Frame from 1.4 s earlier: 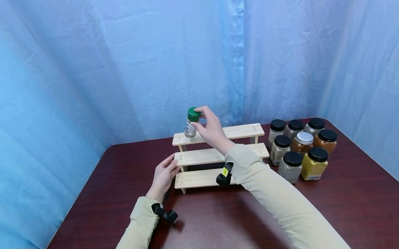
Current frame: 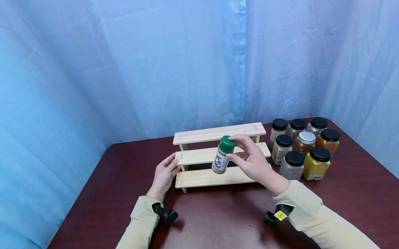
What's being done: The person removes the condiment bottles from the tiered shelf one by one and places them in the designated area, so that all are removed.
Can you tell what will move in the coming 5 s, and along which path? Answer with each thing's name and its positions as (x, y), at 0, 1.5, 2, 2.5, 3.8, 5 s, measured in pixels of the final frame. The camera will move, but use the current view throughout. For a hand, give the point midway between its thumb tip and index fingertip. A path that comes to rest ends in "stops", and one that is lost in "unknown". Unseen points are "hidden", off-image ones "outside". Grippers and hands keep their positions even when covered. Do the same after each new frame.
green-capped spice bottle: (223, 155) (335, 175) hidden hidden (342, 166) (339, 165)
right hand: (230, 147) (340, 161) unknown

